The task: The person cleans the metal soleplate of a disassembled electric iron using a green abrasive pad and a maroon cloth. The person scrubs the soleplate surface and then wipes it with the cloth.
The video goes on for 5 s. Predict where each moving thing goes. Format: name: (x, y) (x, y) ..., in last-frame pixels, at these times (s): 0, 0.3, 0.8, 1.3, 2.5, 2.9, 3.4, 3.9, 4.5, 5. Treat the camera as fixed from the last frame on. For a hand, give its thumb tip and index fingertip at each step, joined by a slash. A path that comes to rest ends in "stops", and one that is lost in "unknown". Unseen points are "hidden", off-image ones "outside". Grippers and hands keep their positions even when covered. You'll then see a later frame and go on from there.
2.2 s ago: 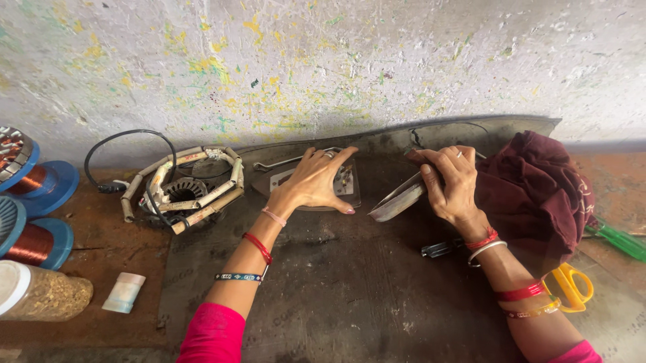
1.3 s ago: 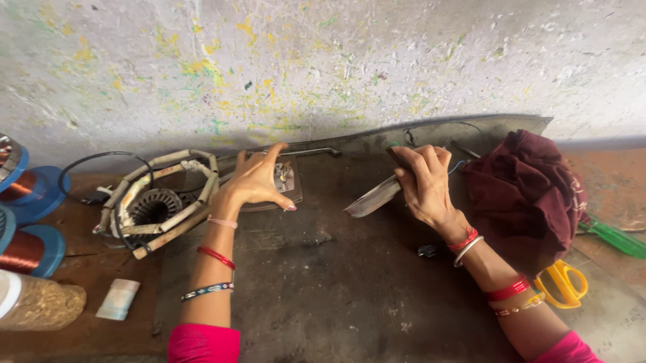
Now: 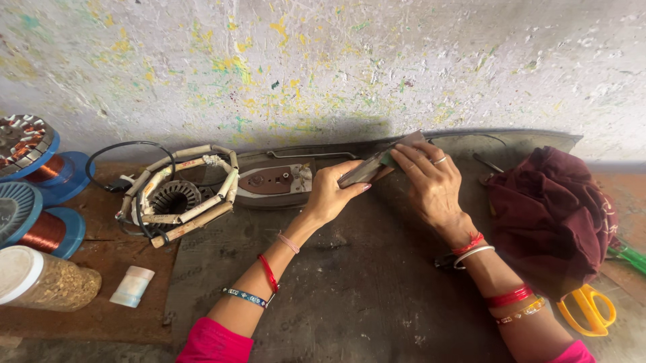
green abrasive pad: (390, 158) (404, 152) hidden hidden hidden hidden hidden hidden hidden hidden
right hand: (416, 169)/(396, 147) (419, 171)/(397, 148) (363, 191)/(362, 179) (379, 179)/(377, 165) (414, 149)/(415, 136) (414, 157)/(415, 140) (405, 162)/(407, 144) (409, 154)/(410, 142) (386, 171)/(385, 158) (386, 170)/(385, 157)

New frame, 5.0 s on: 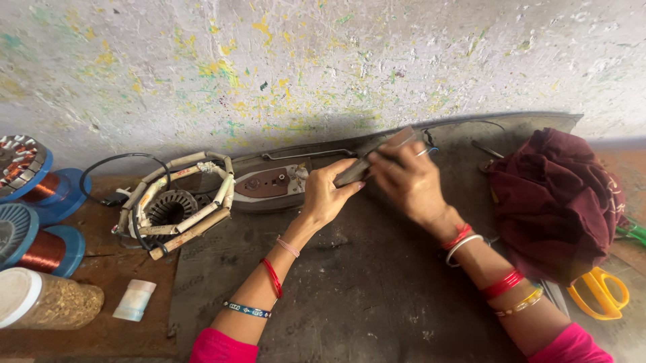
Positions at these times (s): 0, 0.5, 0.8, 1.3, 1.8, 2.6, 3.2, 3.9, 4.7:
right hand: (380, 166)/(377, 152) (375, 177)/(372, 156) (408, 166)/(386, 147) (421, 159)/(400, 139) (397, 157)/(398, 136) (388, 162)/(387, 145) (404, 149)/(403, 134) (401, 156)/(400, 137) (420, 151)/(405, 136)

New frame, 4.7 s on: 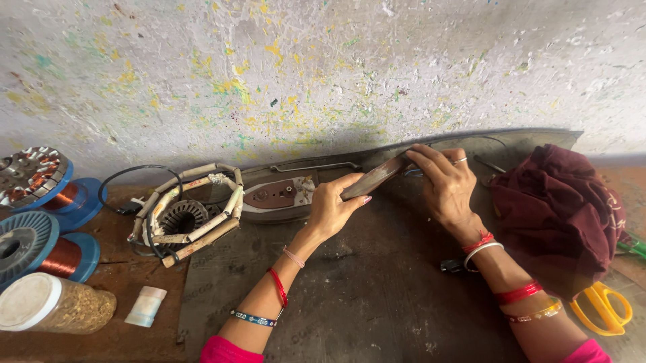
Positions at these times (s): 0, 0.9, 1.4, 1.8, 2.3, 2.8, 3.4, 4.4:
right hand: (425, 165)/(410, 151) (427, 170)/(410, 153) (410, 183)/(394, 167) (411, 183)/(392, 167) (408, 180)/(387, 171) (415, 182)/(395, 168) (424, 178)/(404, 162) (400, 192)/(380, 176)

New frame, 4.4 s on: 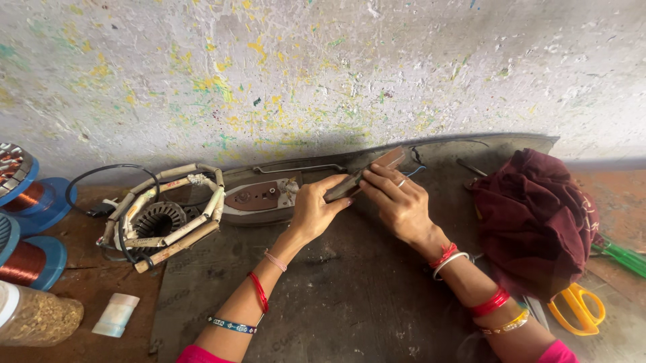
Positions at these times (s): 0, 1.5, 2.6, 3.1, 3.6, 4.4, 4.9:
right hand: (386, 196)/(366, 179) (390, 192)/(369, 177) (388, 190)/(368, 177) (387, 189)/(368, 177) (380, 196)/(366, 178) (413, 173)/(391, 160) (420, 170)/(400, 156)

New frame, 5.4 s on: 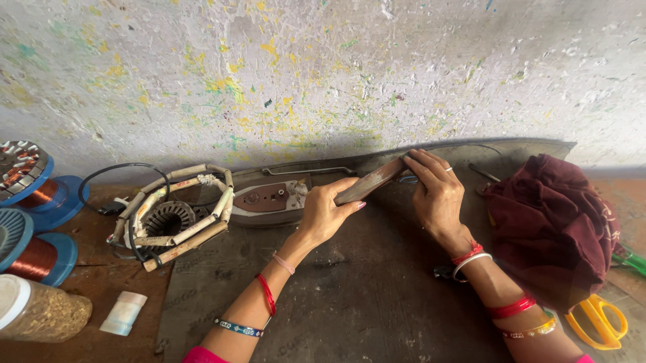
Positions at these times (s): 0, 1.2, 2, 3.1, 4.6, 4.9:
right hand: (424, 175)/(409, 156) (423, 177)/(404, 158) (440, 176)/(419, 155) (426, 174)/(407, 157) (416, 178)/(396, 162) (387, 204)/(369, 186)

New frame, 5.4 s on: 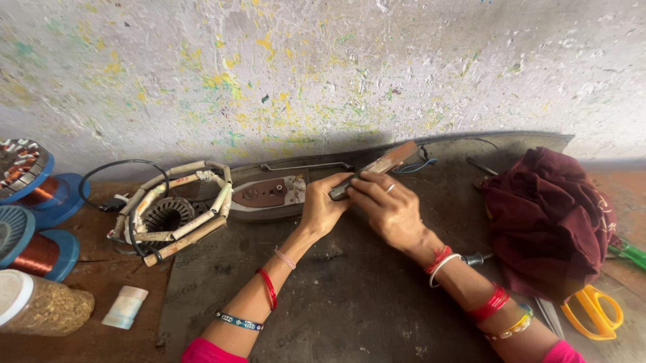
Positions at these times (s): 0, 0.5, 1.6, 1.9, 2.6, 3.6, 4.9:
green abrasive pad: hidden hidden hidden hidden hidden (412, 163) (443, 176)
maroon cloth: (547, 219) (547, 219) (547, 219) (547, 219) (547, 219) (547, 219) (564, 216)
right hand: (371, 200)/(356, 186) (373, 199)/(360, 185) (415, 181)/(395, 165) (433, 173)/(413, 152) (429, 168)/(412, 150) (434, 175)/(416, 158) (498, 201)/(510, 183)

